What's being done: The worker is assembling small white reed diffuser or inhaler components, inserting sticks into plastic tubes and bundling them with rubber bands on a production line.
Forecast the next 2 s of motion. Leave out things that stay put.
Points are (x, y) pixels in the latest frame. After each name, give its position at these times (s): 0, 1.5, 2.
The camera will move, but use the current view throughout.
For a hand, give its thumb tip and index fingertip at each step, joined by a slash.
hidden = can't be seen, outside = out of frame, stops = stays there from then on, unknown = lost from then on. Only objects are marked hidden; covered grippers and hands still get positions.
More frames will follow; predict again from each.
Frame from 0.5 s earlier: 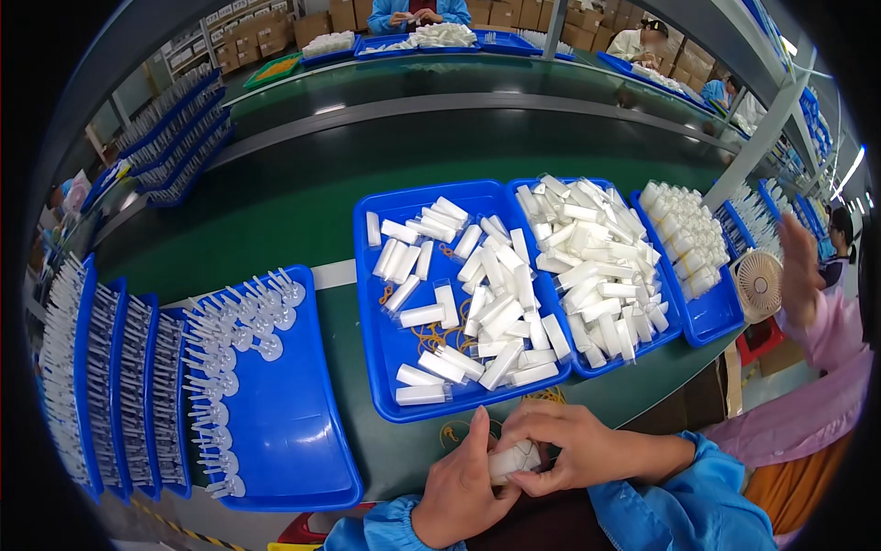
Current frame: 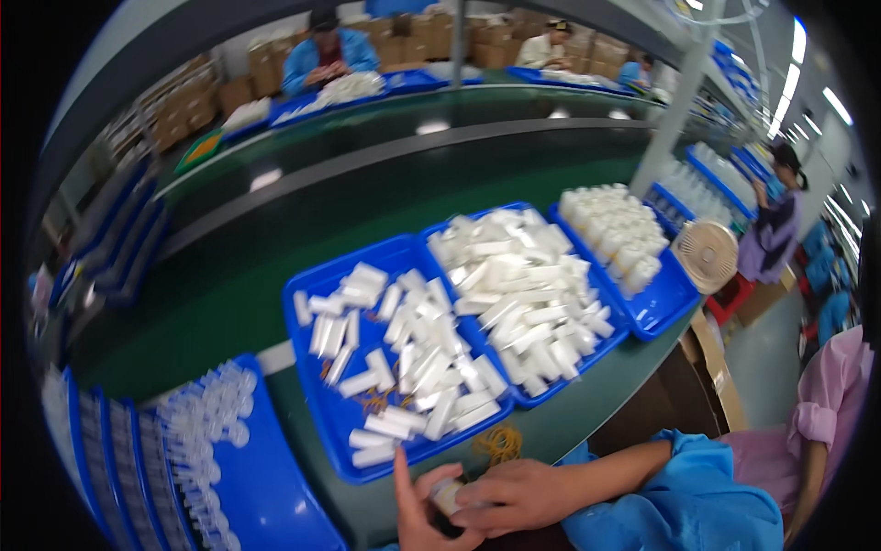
clear plastic disc with white stem: (237, 433) (234, 432) (245, 501)
left hand: (485, 515)/(393, 453) (241, 455)/(227, 439) (264, 505)/(239, 487)
right hand: (484, 531)/(458, 518) (387, 302)/(378, 287) (372, 308)/(356, 298)

